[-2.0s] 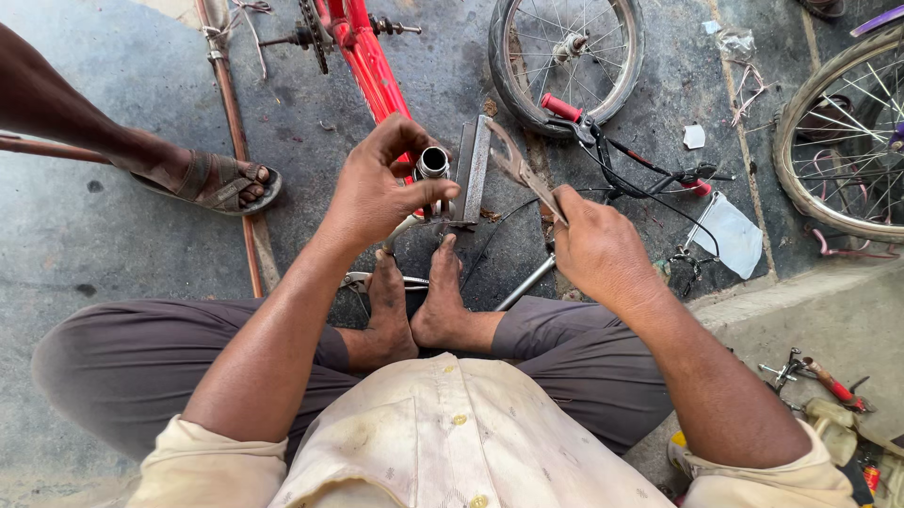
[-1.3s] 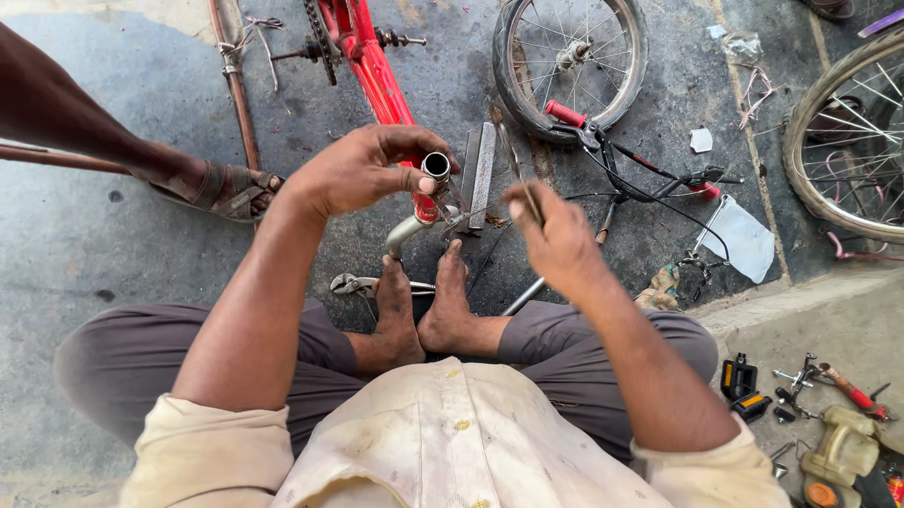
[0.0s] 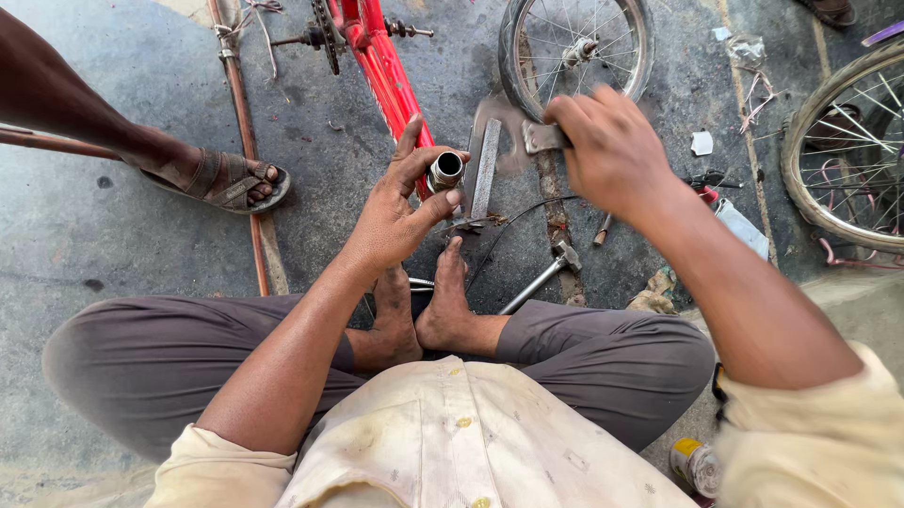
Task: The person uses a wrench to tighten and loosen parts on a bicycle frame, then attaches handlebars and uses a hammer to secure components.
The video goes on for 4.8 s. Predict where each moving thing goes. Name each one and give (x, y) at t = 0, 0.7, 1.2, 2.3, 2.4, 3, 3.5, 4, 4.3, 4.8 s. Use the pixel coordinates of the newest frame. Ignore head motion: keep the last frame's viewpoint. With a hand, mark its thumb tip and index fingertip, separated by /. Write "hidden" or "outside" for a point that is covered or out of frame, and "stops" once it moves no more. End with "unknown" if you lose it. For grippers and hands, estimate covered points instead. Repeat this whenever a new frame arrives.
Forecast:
flat steel double-ended wrench: (565, 135) (537, 133) (564, 142) (527, 240) (561, 168) (556, 170) (483, 70) (519, 99) (528, 231) (493, 86)
left hand: (454, 205)/(453, 163) (442, 205)/(439, 147) (460, 226)/(450, 154) (454, 218)/(448, 146) (454, 203)/(441, 145) (464, 189)/(449, 149) (446, 196)/(438, 130) (442, 210)/(439, 143) (449, 222)/(446, 154) (454, 198)/(440, 137)
right hand: (560, 135)/(552, 123) (531, 136)/(523, 128) (578, 167)/(578, 155) (546, 254)/(545, 235) (576, 196)/(579, 175) (572, 188)/(565, 163) (470, 72)/(472, 68) (497, 106)/(490, 94) (540, 259)/(545, 248) (478, 90)/(481, 83)

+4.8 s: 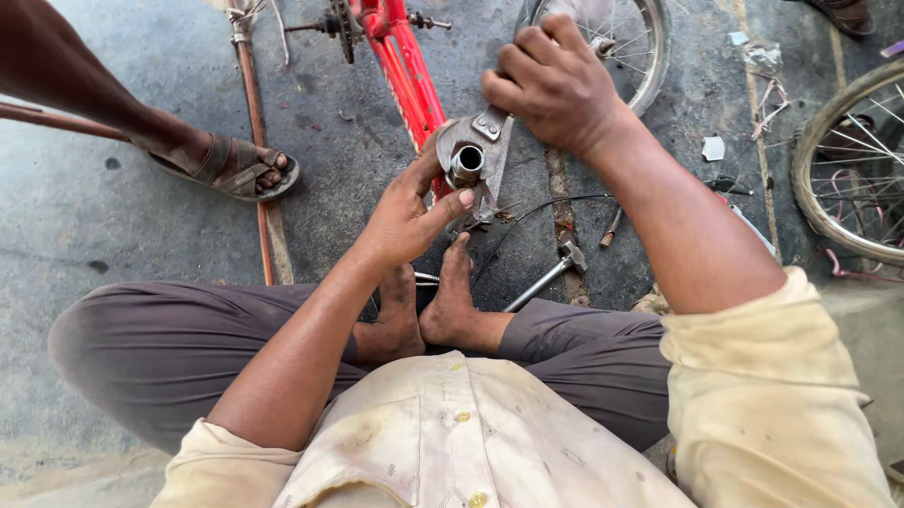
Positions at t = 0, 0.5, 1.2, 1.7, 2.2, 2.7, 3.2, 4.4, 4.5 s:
flat steel double-ended wrench: (516, 85) (476, 67) (601, 145) (583, 226) (572, 229) (554, 112) (569, 138) (487, 65) (516, 71)
red bicycle frame: (408, 76) (402, 72) (402, 77) (415, 63) (428, 64) (422, 65) (411, 63) (403, 65) (400, 66)
left hand: (471, 197)/(459, 134) (470, 202)/(462, 147) (477, 203)/(451, 141) (490, 181)/(471, 137) (492, 195)/(491, 155) (480, 202)/(468, 134) (474, 213)/(459, 143) (462, 193)/(448, 140) (461, 194)/(450, 141)
right hand: (500, 88)/(503, 81) (452, 71)/(450, 65) (605, 181)/(610, 162) (576, 245)/(575, 224) (570, 248)/(557, 237) (547, 108)/(542, 93) (588, 142)/(571, 118) (481, 54)/(473, 37) (506, 68)/(497, 57)

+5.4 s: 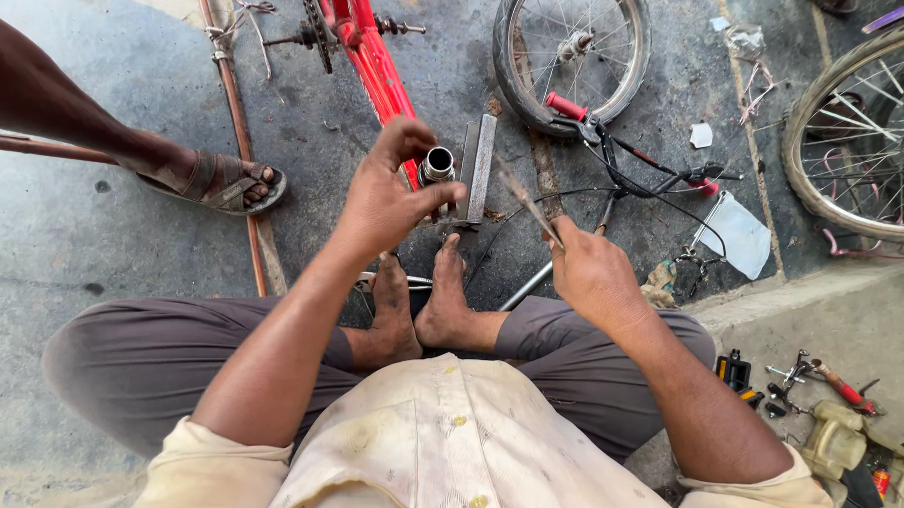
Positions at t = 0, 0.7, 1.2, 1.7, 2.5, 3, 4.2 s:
flat steel double-ended wrench: (545, 226) (542, 133) (471, 77) (514, 215) (421, 73) (522, 185) (545, 195)
red bicycle frame: (381, 82) (380, 87) (372, 83) (362, 78) (360, 79) (364, 74) (376, 78)
left hand: (463, 197)/(434, 148) (448, 201)/(450, 161) (455, 214)/(414, 142) (445, 224)/(417, 145) (445, 210)/(418, 147) (448, 222)/(424, 148) (457, 208)/(446, 148)
right hand: (552, 248)/(557, 237) (545, 131)/(536, 122) (460, 72)/(454, 63) (542, 236)/(544, 230) (409, 63)/(387, 46) (530, 181)/(521, 149) (544, 213)/(535, 198)

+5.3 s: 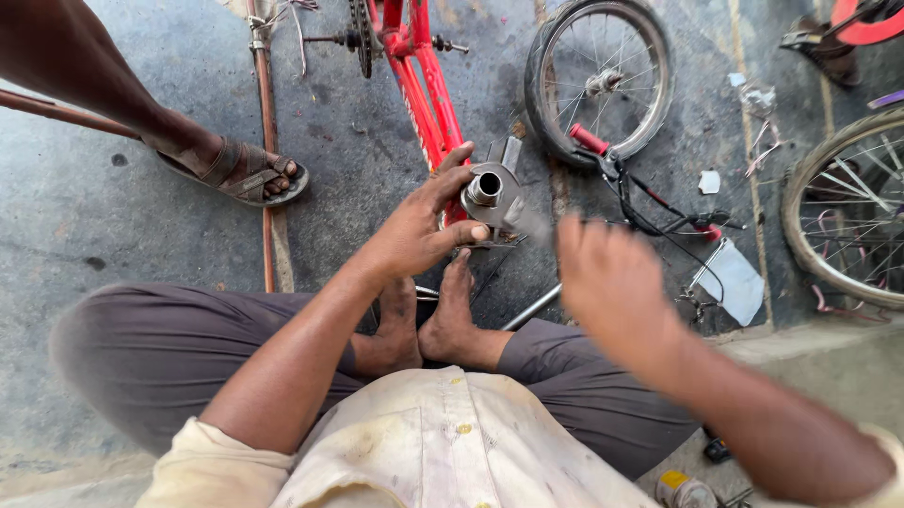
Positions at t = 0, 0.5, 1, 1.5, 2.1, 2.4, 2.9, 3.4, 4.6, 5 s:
flat steel double-ended wrench: (562, 237) (559, 258) (585, 253) (542, 98) (579, 154) (589, 198) (507, 90) (566, 248) (517, 98) (572, 262)
red bicycle frame: (427, 102) (442, 108) (442, 130) (439, 104) (434, 95) (432, 102) (428, 93) (431, 99) (435, 96) (441, 100)
left hand: (489, 239)/(484, 170) (490, 205)/(487, 152) (498, 230)/(488, 174) (501, 226)/(475, 159) (498, 244)/(479, 173) (489, 243)/(490, 186) (490, 225)/(470, 155) (497, 231)/(485, 169) (501, 239)/(486, 174) (508, 254)/(495, 179)
right hand: (569, 248)/(571, 228) (568, 279)/(574, 263) (584, 270)/(585, 256) (514, 95)/(517, 90) (572, 154)/(563, 136) (610, 212)/(604, 203) (487, 79)/(482, 73) (585, 254)/(585, 235) (499, 87)/(501, 83) (582, 259)/(584, 230)

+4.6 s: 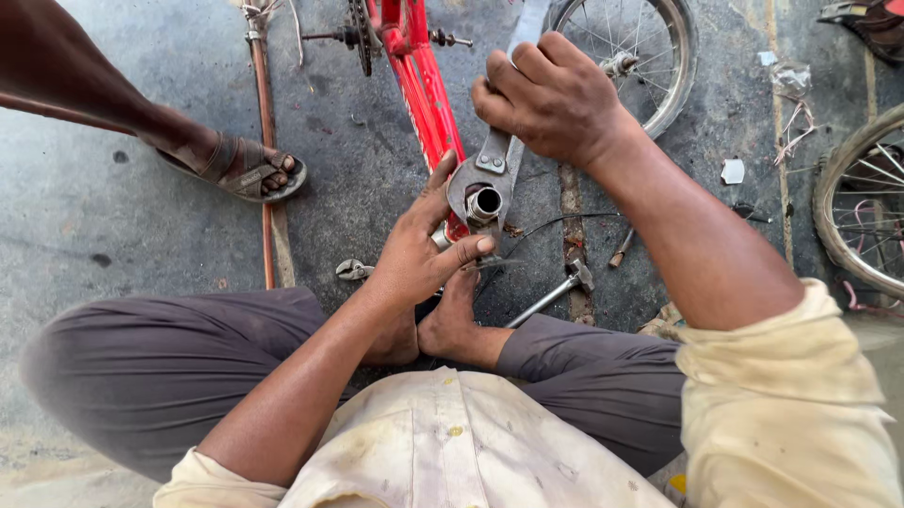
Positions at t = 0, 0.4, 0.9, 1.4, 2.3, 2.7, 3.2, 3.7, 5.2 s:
flat steel double-ended wrench: (511, 99) (567, 272) (545, 106) (532, 102) (621, 206) (588, 255) (579, 154) (584, 173) (582, 184)
red bicycle frame: (424, 99) (430, 104) (433, 99) (428, 92) (438, 100) (448, 104) (445, 99) (426, 93) (430, 100)
left hand: (493, 248)/(479, 179) (500, 263)/(488, 185) (500, 237)/(478, 171) (498, 241)/(485, 187) (502, 233)/(477, 168) (512, 240)/(488, 180) (502, 244)/(481, 162) (495, 249)/(478, 177) (490, 241)/(479, 175)
right hand: (491, 88)/(494, 83) (578, 269)/(580, 239) (526, 115)/(531, 106) (510, 105)/(515, 96) (616, 232)/(624, 199) (589, 273)/(582, 255) (568, 151)/(558, 136) (576, 166)/(560, 145) (590, 175)/(575, 160)

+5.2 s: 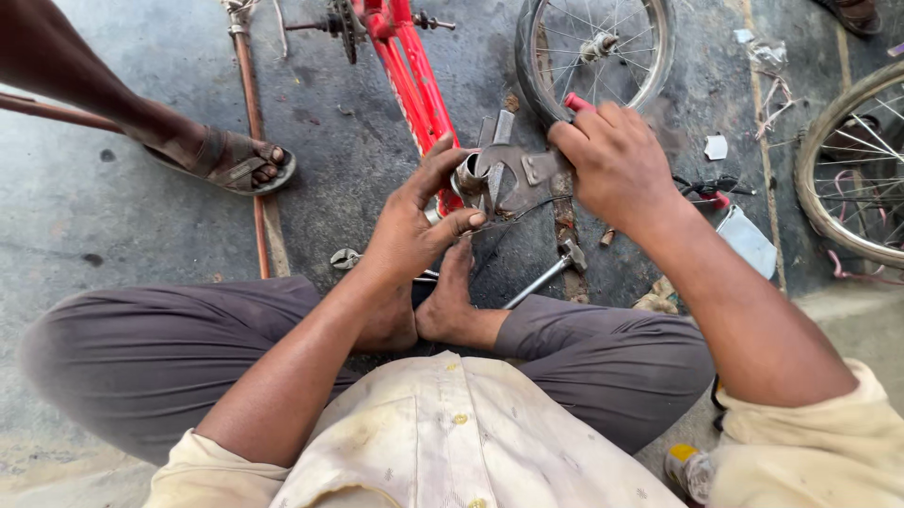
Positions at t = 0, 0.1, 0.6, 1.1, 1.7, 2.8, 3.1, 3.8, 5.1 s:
flat steel double-ended wrench: (572, 162) (566, 136) (563, 212) (565, 152) (583, 209) (577, 174) (563, 122) stops
left hand: (483, 222)/(469, 156) (486, 219)/(463, 150) (482, 220)/(459, 149) (483, 221)/(459, 150) (480, 198)/(485, 153) (482, 234)/(477, 157) (482, 226)/(470, 143) (486, 229)/(474, 155) (477, 226)/(464, 147)
right hand: (579, 152)/(564, 138) (560, 139)/(561, 129) (580, 229)/(576, 202) (552, 149)/(545, 140) (590, 232)/(594, 218) (588, 183)/(582, 175) (554, 127)/(542, 119) (554, 120)/(534, 112) (551, 127)/(545, 122)

